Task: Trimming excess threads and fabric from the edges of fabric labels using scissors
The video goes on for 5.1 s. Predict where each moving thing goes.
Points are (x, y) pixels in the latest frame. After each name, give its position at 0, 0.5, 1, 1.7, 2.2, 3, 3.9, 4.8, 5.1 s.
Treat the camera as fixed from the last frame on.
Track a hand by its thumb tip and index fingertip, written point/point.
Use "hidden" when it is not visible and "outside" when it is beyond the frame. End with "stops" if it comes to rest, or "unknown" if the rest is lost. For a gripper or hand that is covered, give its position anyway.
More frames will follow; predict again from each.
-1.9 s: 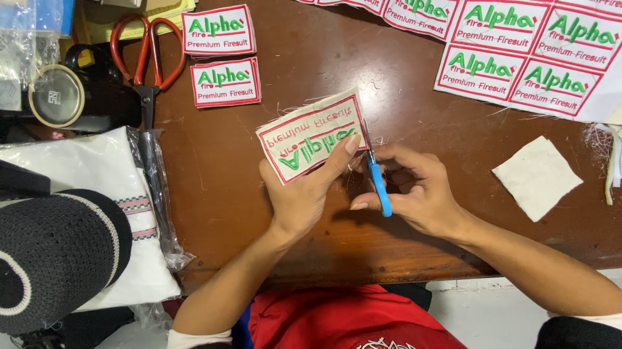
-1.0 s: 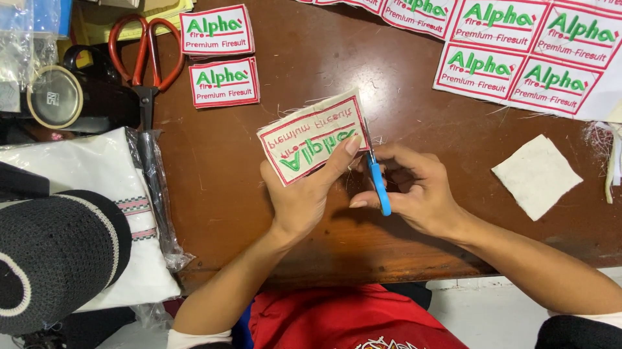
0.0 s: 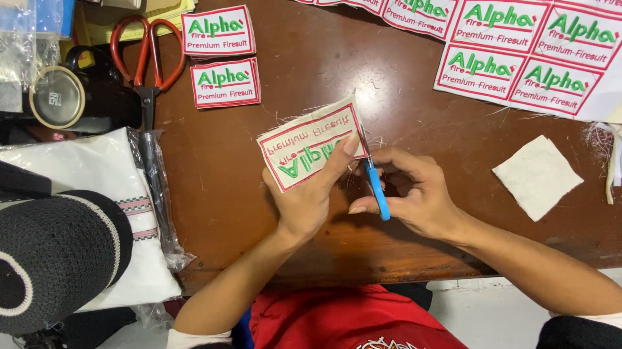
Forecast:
embroidered Alpha fabric label: (312, 143) (312, 145) (314, 147) (316, 148) (318, 149) (315, 152) (318, 155) stops
left hand: (354, 151)/(328, 120) (354, 151)/(325, 120) (355, 155)/(331, 125) (357, 153)/(337, 127) (360, 154)/(341, 129) (355, 153)/(333, 128) stops

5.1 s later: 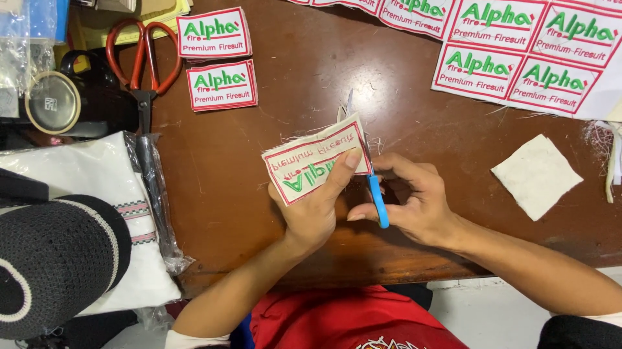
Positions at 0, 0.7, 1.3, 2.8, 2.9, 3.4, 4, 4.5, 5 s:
embroidered Alpha fabric label: (317, 159) (315, 160) (318, 161) (307, 175) stops
small blue-handled scissors: (373, 180) (373, 180) (374, 181) (362, 185) (362, 185) stops
left hand: (360, 157)/(332, 134) (357, 158)/(329, 134) (360, 159)/(333, 136) (330, 168)/(327, 160) (329, 167)/(326, 164) (329, 164)/(326, 167) (331, 167)/(328, 170) (332, 164)/(329, 167) (330, 161)/(325, 168)
right hand: (354, 209)/(361, 175) (354, 210)/(361, 175) (354, 211)/(360, 174) (350, 217)/(350, 190) (348, 220)/(347, 190) (348, 224)/(349, 193) stops

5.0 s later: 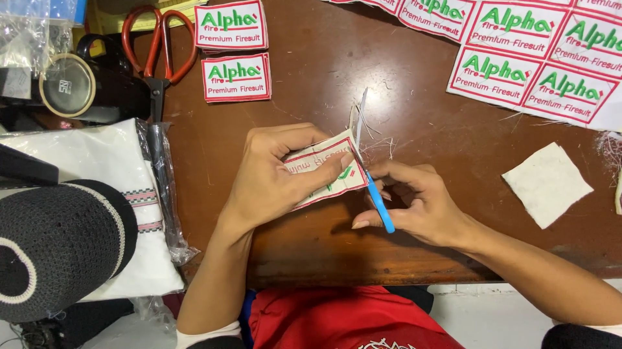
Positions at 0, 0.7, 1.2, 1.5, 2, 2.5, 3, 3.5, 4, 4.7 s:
left hand: (347, 156)/(342, 162) (348, 159)/(345, 165) (349, 159)/(346, 164) (352, 161)/(347, 168) (355, 161)/(349, 167) (352, 160)/(348, 162) (354, 157)/(350, 161) (355, 158)/(354, 161) stops

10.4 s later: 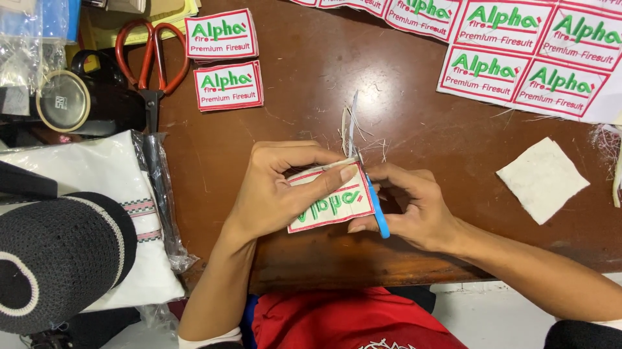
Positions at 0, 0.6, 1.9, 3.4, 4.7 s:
embroidered Alpha fabric label: (327, 196) (326, 197) (315, 193) (357, 152) (316, 125)
small blue-handled scissors: (374, 194) (373, 194) (379, 183) (450, 109) (409, 137)
left hand: (350, 171)/(355, 172) (352, 173)/(355, 174) (341, 173)/(344, 170) (374, 190)/(384, 191) (355, 142)/(347, 136)
right hand: (346, 224)/(352, 184) (346, 224)/(352, 186) (355, 221)/(364, 179) (406, 135)/(425, 120) (374, 163)/(393, 137)

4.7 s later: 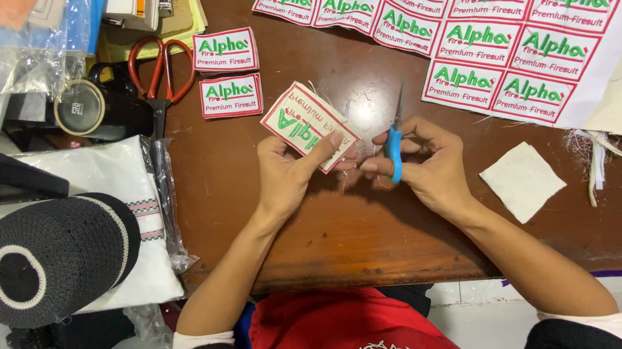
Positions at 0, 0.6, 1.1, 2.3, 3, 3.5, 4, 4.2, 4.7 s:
embroidered Alpha fabric label: (310, 127) (299, 121) (306, 124) (318, 130) (314, 129) (313, 130) (312, 129) stops
small blue-handled scissors: (395, 138) (368, 177) (367, 177) (370, 177) (371, 183) stops
left hand: (345, 142)/(338, 137) (333, 145)/(323, 134) (338, 150)/(325, 137) (349, 161)/(337, 144) (349, 165)/(339, 144) (348, 166)/(339, 147) (347, 164)/(338, 146) (346, 163)/(335, 142) (344, 158)/(337, 147)
right hand: (363, 162)/(380, 138) (353, 215)/(353, 183) (354, 214)/(355, 182) (344, 210)/(357, 183) (349, 221)/(358, 189) (346, 208)/(356, 187) (346, 215)/(354, 190) (345, 211)/(353, 189) (345, 217)/(356, 189)

